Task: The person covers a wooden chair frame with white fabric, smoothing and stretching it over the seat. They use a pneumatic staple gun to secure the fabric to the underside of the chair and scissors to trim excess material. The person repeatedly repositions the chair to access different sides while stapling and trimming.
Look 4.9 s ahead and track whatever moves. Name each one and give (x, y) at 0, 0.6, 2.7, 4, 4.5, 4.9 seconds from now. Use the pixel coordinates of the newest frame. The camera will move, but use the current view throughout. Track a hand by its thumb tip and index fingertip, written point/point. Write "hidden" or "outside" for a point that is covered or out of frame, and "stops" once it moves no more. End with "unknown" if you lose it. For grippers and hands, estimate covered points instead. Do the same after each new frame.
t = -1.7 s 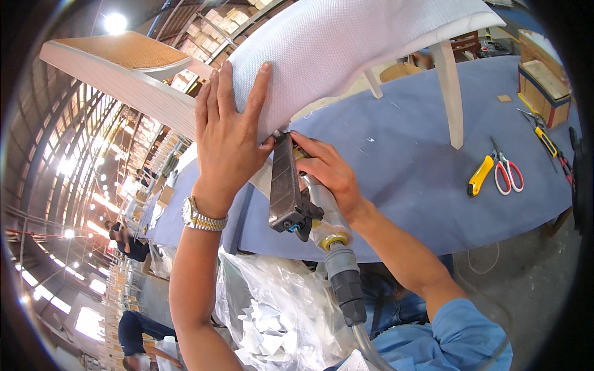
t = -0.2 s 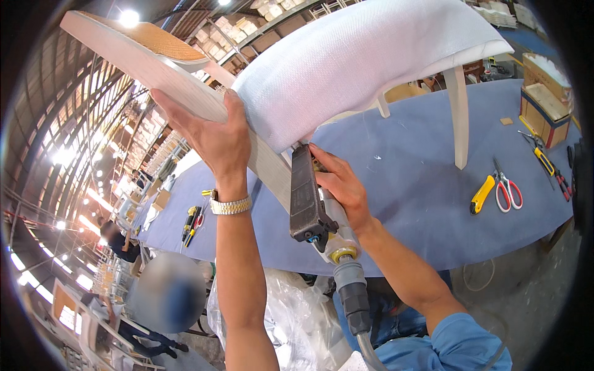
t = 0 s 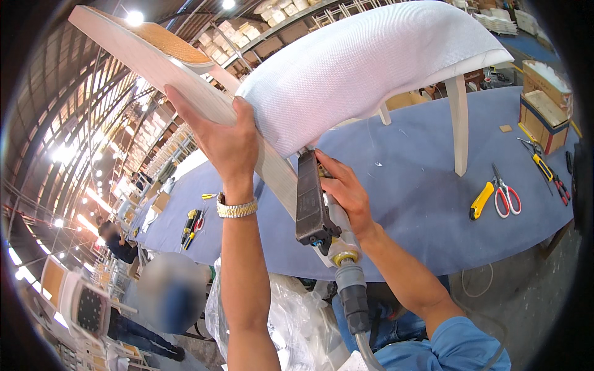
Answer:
wooden chair with white fabric seat and cane back: (343, 74) (341, 72) (365, 84) (344, 72) (361, 72) (346, 97)
pneumatic staple gun: (322, 209) (317, 201) (445, 200) hidden (520, 181) (520, 181)
left hand: (241, 100)/(166, 89) (242, 100)/(174, 80) (236, 87)/(187, 73) (240, 128)/(201, 121) (287, 173)/(241, 184) (267, 185)/(276, 176)
right hand: (317, 197)/(314, 182) (316, 193)/(313, 179) (449, 220)/(449, 200) (458, 81)/(448, 92) (461, 115)/(456, 117) (323, 246)/(328, 215)

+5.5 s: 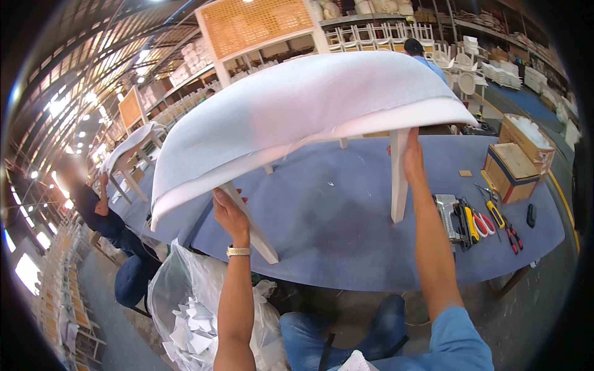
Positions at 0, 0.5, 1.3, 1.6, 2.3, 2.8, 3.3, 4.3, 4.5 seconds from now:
wooden chair with white fabric seat and cane back: (292, 107) (325, 110) (328, 122) stops
left hand: (217, 192)/(228, 186) (209, 190)/(227, 189) (347, 54)/(328, 61) (376, 59)/(361, 51) (408, 94)/(395, 38) (388, 79)/(372, 55) (421, 105)/(426, 78) (394, 73)/(377, 62) (351, 59)/(331, 64)
right hand: (416, 125)/(393, 139) (434, 167)/(428, 150) (425, 108)/(418, 107) (430, 118)/(424, 112) (423, 160)/(437, 145) (421, 149)/(435, 130) (439, 154)/(450, 151) (420, 146)/(415, 156) (417, 152)/(416, 157)

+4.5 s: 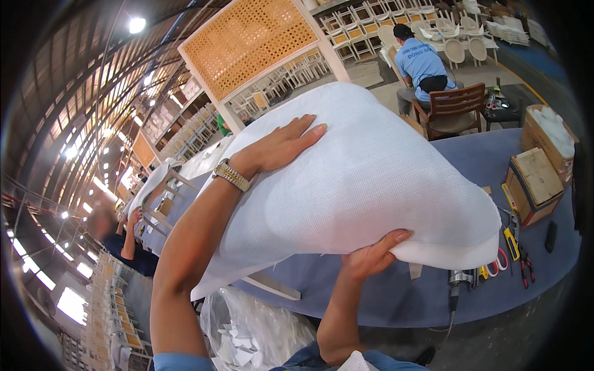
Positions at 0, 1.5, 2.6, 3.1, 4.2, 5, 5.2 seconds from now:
pneumatic staple gun: (461, 277) (461, 277) (467, 277) (469, 286) (380, 284) (450, 297) (472, 290)
left hand: (320, 130)/(307, 120) (374, 227)/(354, 163) (372, 239)/(369, 174) (362, 236)/(361, 169) (361, 232)/(372, 169) (363, 236)/(374, 175) (372, 234)/(380, 172)
right hand: (404, 238)/(412, 222) (353, 252)/(348, 240) (469, 269)/(480, 261) (453, 300)/(462, 286) (373, 275)/(377, 264) (427, 297)/(437, 280) (460, 285)/(462, 278)

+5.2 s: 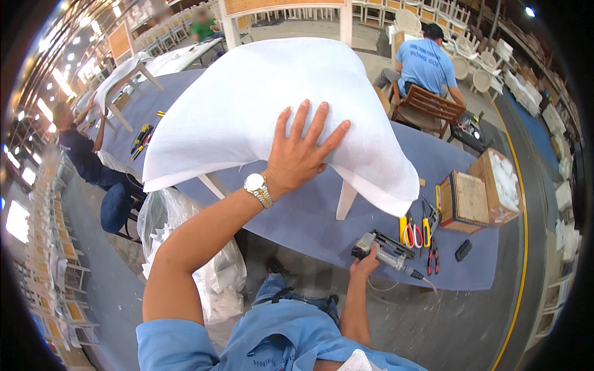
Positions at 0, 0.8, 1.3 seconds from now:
pneumatic staple gun: (383, 252) (342, 202) (342, 202)
left hand: (324, 167)/(350, 126) (248, 82)/(254, 62) (244, 88)/(253, 66)
right hand: (375, 243)/(377, 239) (269, 68)/(280, 62) (265, 77)/(280, 65)

